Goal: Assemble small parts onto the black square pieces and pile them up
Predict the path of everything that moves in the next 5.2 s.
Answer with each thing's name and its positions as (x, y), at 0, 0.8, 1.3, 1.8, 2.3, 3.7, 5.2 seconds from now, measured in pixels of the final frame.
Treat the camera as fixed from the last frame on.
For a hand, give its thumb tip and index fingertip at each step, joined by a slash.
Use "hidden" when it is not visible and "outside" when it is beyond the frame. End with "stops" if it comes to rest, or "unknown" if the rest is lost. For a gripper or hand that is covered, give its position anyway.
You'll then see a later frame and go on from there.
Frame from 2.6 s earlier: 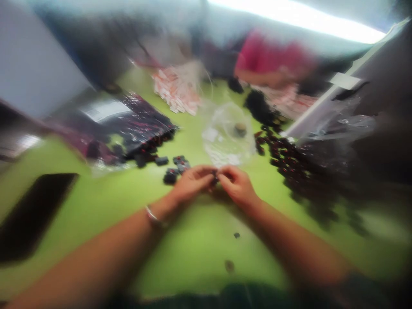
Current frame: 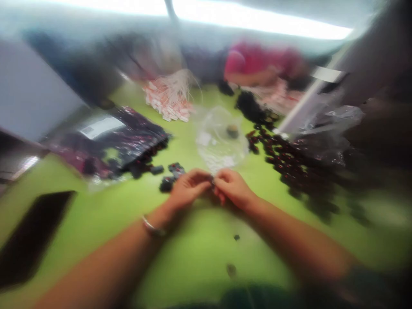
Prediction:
black square piece: (212, 181) (213, 181) (213, 181) (211, 179) (214, 181) (225, 233) (225, 233)
black square piece: (179, 173) (179, 173) (179, 173) (179, 173) (179, 173) (197, 176) (210, 180)
left hand: (212, 185)/(210, 178) (212, 187)/(211, 178) (212, 184)/(209, 177) (210, 180)/(209, 174) (214, 186)/(212, 178) (197, 179)/(203, 176) (211, 181)/(211, 176)

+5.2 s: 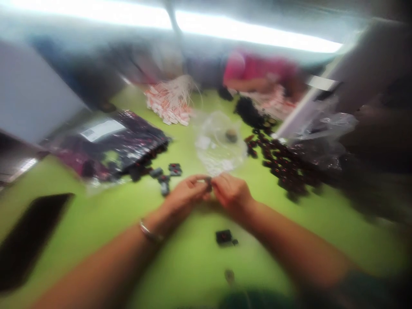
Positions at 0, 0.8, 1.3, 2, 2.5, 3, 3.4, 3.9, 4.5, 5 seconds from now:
black square piece: (209, 184) (208, 183) (209, 185) (197, 173) (204, 177) (210, 184) (211, 184) (210, 182) (208, 181) (209, 185)
left hand: (210, 185)/(209, 179) (210, 185)/(208, 179) (210, 189)/(209, 180) (200, 174)/(196, 167) (206, 179)/(206, 173) (212, 185)/(215, 179) (211, 185)/(216, 180) (210, 186)/(211, 178) (210, 185)/(207, 177) (211, 189)/(208, 182)
right hand: (216, 185)/(214, 188) (213, 183)/(212, 186) (210, 188)/(216, 186) (210, 182)/(210, 186) (217, 178)/(216, 182) (212, 178)/(212, 182) (212, 178)/(212, 183) (213, 181)/(215, 175) (212, 181)/(216, 188) (213, 185)/(216, 190)

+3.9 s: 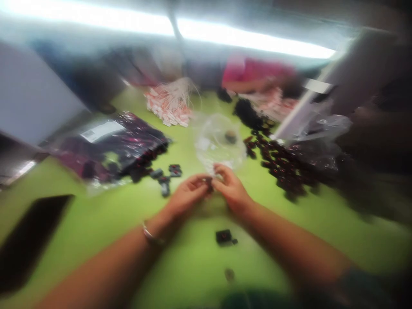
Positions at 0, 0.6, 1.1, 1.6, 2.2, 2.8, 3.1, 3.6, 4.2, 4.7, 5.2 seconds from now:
black square piece: (210, 183) (208, 182) (209, 186) (211, 184) (211, 186) (212, 187) (212, 186) (213, 186) (215, 198) (215, 229) (215, 229)
black square piece: (175, 173) (175, 173) (175, 173) (175, 173) (175, 173) (175, 173) (175, 173) (175, 173) hidden hidden (192, 182)
left hand: (210, 186)/(211, 178) (210, 185)/(207, 177) (211, 189)/(208, 182) (211, 187)/(208, 180) (213, 192)/(211, 184) (212, 191)/(211, 183) (212, 191)/(211, 183) (213, 191)/(211, 184) (192, 175)/(190, 172) (182, 179)/(183, 182) (192, 177)/(190, 185)
right hand: (212, 182)/(215, 175) (212, 181)/(216, 188) (213, 186)/(216, 190) (212, 182)/(217, 188) (214, 187)/(219, 192) (215, 187)/(219, 191) (215, 187)/(219, 191) (215, 188)/(219, 190) (211, 194)/(215, 198) (217, 181)/(215, 183) (220, 182)/(219, 183)

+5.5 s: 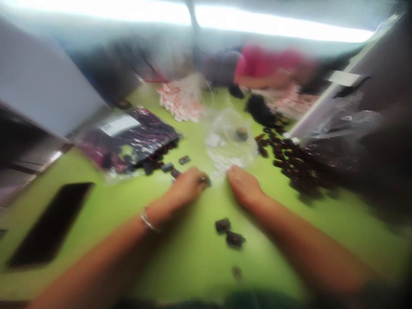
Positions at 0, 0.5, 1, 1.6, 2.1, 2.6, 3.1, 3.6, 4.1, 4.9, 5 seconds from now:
black square piece: (205, 180) (213, 176) (220, 182) (219, 182) (220, 180) (222, 181) (221, 179) (222, 181) (210, 171) (217, 175) (218, 176)
left hand: (205, 184)/(209, 183) (215, 180)/(217, 171) (220, 183)/(224, 176) (221, 182)/(223, 176) (223, 183)/(222, 176) (222, 183)/(221, 177) (221, 182)/(219, 175) (220, 185)/(220, 177) (212, 171)/(209, 164) (218, 176)/(219, 170) (219, 177)/(220, 171)
right hand: (234, 179)/(229, 181) (228, 175)/(228, 179) (223, 177)/(222, 182) (222, 178)/(222, 183) (222, 178)/(220, 182) (223, 181)/(224, 179) (223, 180)/(225, 184) (223, 184)/(226, 186) (239, 164)/(240, 168) (226, 174)/(224, 179) (227, 174)/(227, 178)

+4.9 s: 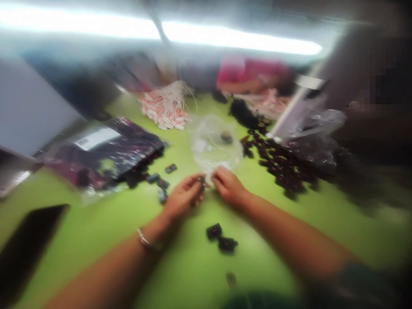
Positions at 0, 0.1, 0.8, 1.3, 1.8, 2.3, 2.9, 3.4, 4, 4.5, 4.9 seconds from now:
black square piece: (202, 181) (203, 182) (205, 183) (208, 184) (205, 183) (207, 185) stops
left hand: (204, 182)/(206, 175) (205, 183)/(206, 176) (205, 184)/(206, 178) (208, 189)/(205, 180) (207, 187)/(205, 178) (208, 190)/(206, 179) (207, 191)/(208, 180) (208, 188)/(207, 179) (206, 187)/(206, 177) (209, 194)/(211, 183) (208, 188)/(207, 180)
right hand: (213, 179)/(212, 183) (213, 179)/(213, 183) (209, 183)/(209, 187) (207, 186)/(212, 187) (209, 184)/(213, 189) (211, 187)/(215, 191) (211, 187)/(215, 190) (210, 184)/(214, 190) (210, 183)/(212, 190) (213, 189)/(216, 193) (209, 183)/(214, 192)

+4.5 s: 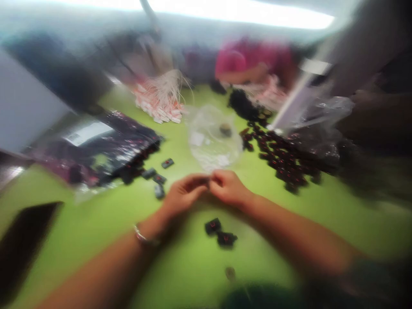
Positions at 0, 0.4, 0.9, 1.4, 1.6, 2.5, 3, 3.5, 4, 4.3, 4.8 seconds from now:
black square piece: (208, 182) (206, 179) (208, 183) (206, 205) (208, 213) stops
black square piece: (167, 163) (167, 163) (167, 163) (170, 162) (176, 167) (198, 173) (202, 178) (202, 179) (202, 179) (199, 177) (192, 172)
left hand: (208, 189)/(209, 178) (206, 183)/(205, 174) (209, 190)/(209, 179) (171, 166)/(169, 155) (173, 172)/(176, 169) (201, 178)/(203, 168) (202, 179)/(205, 171) (203, 180)/(202, 173) (204, 179)/(202, 174) (200, 178)/(197, 171) (193, 172)/(191, 165)
right hand: (211, 184)/(215, 188) (207, 177)/(212, 187) (210, 183)/(214, 188) (209, 204)/(218, 207) (217, 184)/(217, 190) (210, 177)/(210, 179) (209, 178)/(207, 182) (209, 179)/(208, 185) (209, 179)/(206, 183) (207, 181)/(200, 182) (207, 176)/(198, 165)

